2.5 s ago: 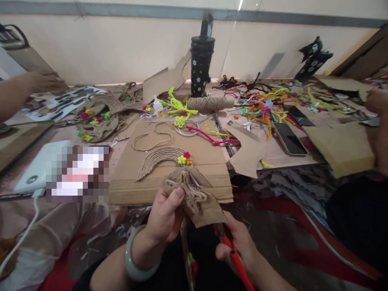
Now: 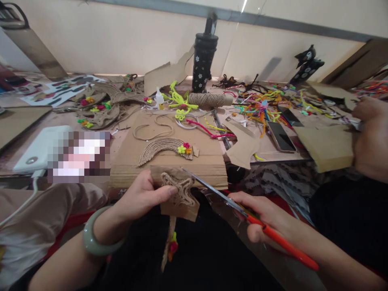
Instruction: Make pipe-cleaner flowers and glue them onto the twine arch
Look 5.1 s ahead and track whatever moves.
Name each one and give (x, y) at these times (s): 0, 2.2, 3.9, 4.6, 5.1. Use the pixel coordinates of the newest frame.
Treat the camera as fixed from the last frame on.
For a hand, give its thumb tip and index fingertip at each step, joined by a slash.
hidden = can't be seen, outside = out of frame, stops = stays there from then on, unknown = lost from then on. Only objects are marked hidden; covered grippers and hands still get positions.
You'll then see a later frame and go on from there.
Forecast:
red-handled scissors: (246, 214) (254, 211) (252, 209) stops
twine star ornament on cardboard: (179, 191) (171, 194) stops
left hand: (178, 187)/(185, 180) (174, 186)/(180, 189) (174, 196)/(179, 201) (175, 198)/(181, 203) (175, 199)/(181, 203)
right hand: (239, 233)/(228, 216) (266, 223)/(245, 229) (267, 220)/(242, 218) unknown

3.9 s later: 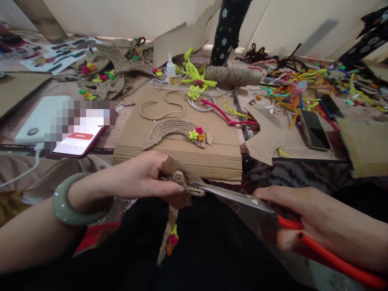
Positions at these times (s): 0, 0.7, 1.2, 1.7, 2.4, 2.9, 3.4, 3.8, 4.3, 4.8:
red-handled scissors: (273, 213) (270, 211) (268, 211) (269, 214) (262, 209) (255, 210) (251, 209) (248, 210) (264, 233) (291, 231)
twine star ornament on cardboard: (181, 183) (184, 185) (181, 185) (187, 185) (192, 188) (195, 187) (198, 187) (201, 188) (232, 202) (248, 216)
left hand: (183, 189)/(188, 195) (185, 192)/(192, 198) (185, 194)/(192, 199) (184, 194)/(192, 193) (193, 196)/(199, 192) (198, 190)/(202, 185) (201, 190)/(209, 180) (202, 194)/(210, 189) (235, 207)/(234, 209) (255, 219)/(238, 218)

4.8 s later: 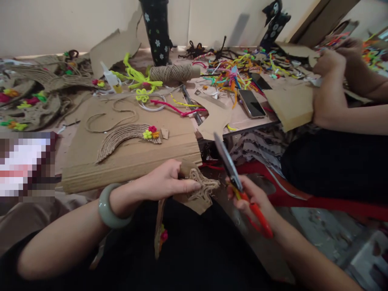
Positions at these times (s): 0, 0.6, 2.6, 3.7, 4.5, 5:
red-handled scissors: (239, 188) (210, 171) (186, 183) (144, 173) (176, 194) (184, 180)
twine star ornament on cardboard: (199, 188) (195, 183) (112, 223) (92, 191) (54, 179) (76, 170)
left hand: (203, 187)/(193, 193) (204, 187)/(204, 192) outside/(131, 210) (83, 191)/(85, 178) (39, 178)/(50, 172) (64, 168)/(60, 153)
right hand: (235, 204)/(225, 185) (206, 186)/(197, 167) (132, 222)/(152, 177) (107, 201)/(130, 167) (164, 224)/(164, 195) (184, 204)/(177, 193)

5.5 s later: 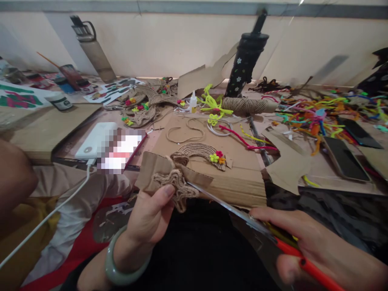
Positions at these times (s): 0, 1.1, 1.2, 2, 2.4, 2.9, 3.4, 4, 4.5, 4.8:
red-handled scissors: (270, 236) (250, 229) (249, 229) (241, 237) (239, 240) (233, 241) (227, 245) (247, 269) outside outside
twine star ornament on cardboard: (172, 182) (161, 186) (161, 187) (166, 190) (168, 194) (172, 197) (177, 201) (211, 216) (217, 232) (216, 229)
left hand: (172, 181)/(161, 156) (160, 184)/(151, 157) (159, 186)/(150, 158) (164, 190)/(156, 159) (168, 195)/(163, 163) (174, 200)/(168, 164) (180, 202)/(180, 170) (220, 223)/(220, 189) (225, 243)/(218, 202) (224, 242)/(218, 215)
right hand: (266, 272)/(263, 249) (245, 265)/(244, 248) (244, 265)/(245, 250) (238, 260)/(230, 245) (228, 262)/(226, 241) (230, 273)/(225, 245) (216, 271)/(216, 230) (234, 290)/(227, 252) outside/(264, 274) outside

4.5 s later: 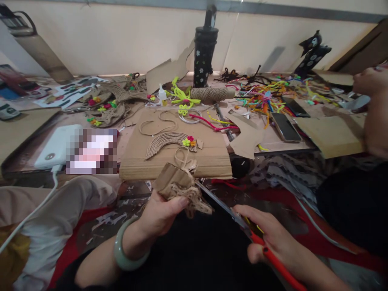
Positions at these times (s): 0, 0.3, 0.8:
red-handled scissors: (247, 231) (250, 228) (253, 225)
left hand: (189, 197)/(185, 172) (188, 196)/(186, 182) (185, 197)/(187, 185)
right hand: (244, 257)/(230, 219) (248, 257)/(237, 232) (268, 253)/(239, 234)

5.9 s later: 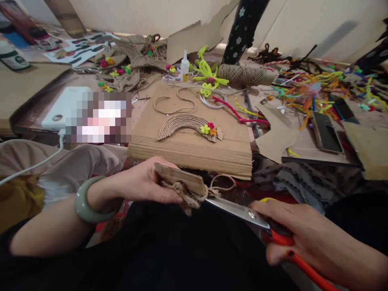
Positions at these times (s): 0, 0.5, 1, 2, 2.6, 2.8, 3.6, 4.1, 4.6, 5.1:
red-handled scissors: (264, 226) (261, 225) (259, 223) (251, 220) (247, 219) (245, 218) (240, 215) (241, 213) (258, 224) (263, 193)
twine star ornament on cardboard: (183, 188) (182, 187) (182, 185) (183, 187) (189, 188) (191, 189) (191, 184) (192, 183) (182, 169) (196, 185)
left hand: (183, 204)/(199, 199) (181, 202)/(195, 198) (180, 201)/(192, 195) (185, 200)/(197, 185) (192, 203)/(200, 189) (194, 202)/(200, 189) (194, 194)/(201, 182) (196, 193)/(204, 179) (183, 178)/(190, 158) (201, 198)/(209, 183)
right hand: (259, 243)/(251, 225) (254, 239)/(244, 221) (255, 239)/(246, 223) (243, 249)/(235, 217) (241, 244)/(229, 212) (237, 244)/(227, 211) (230, 237)/(222, 205) (235, 235)/(226, 208) (254, 240)/(245, 224) (236, 220)/(240, 177)

